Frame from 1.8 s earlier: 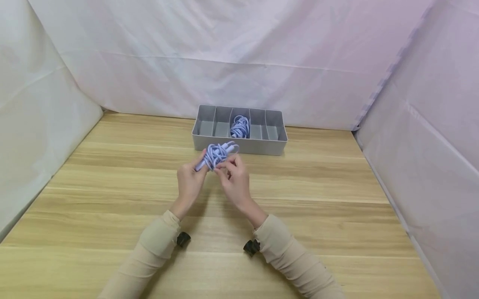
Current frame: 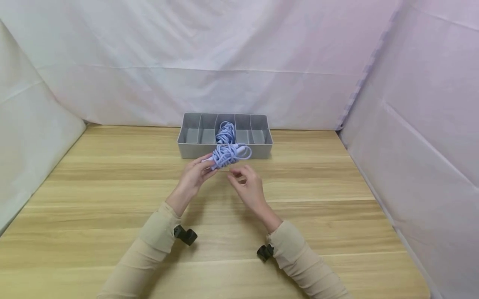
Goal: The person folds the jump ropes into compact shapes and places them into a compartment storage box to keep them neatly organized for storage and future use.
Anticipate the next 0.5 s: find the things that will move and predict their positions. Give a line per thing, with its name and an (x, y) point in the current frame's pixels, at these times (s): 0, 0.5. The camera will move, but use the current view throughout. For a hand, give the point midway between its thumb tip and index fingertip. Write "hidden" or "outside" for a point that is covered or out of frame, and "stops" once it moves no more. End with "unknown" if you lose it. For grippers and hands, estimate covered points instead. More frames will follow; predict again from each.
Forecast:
bundled light blue jump rope: (227, 155) (233, 132)
left hand: (213, 159) (222, 137)
right hand: (229, 175) (234, 184)

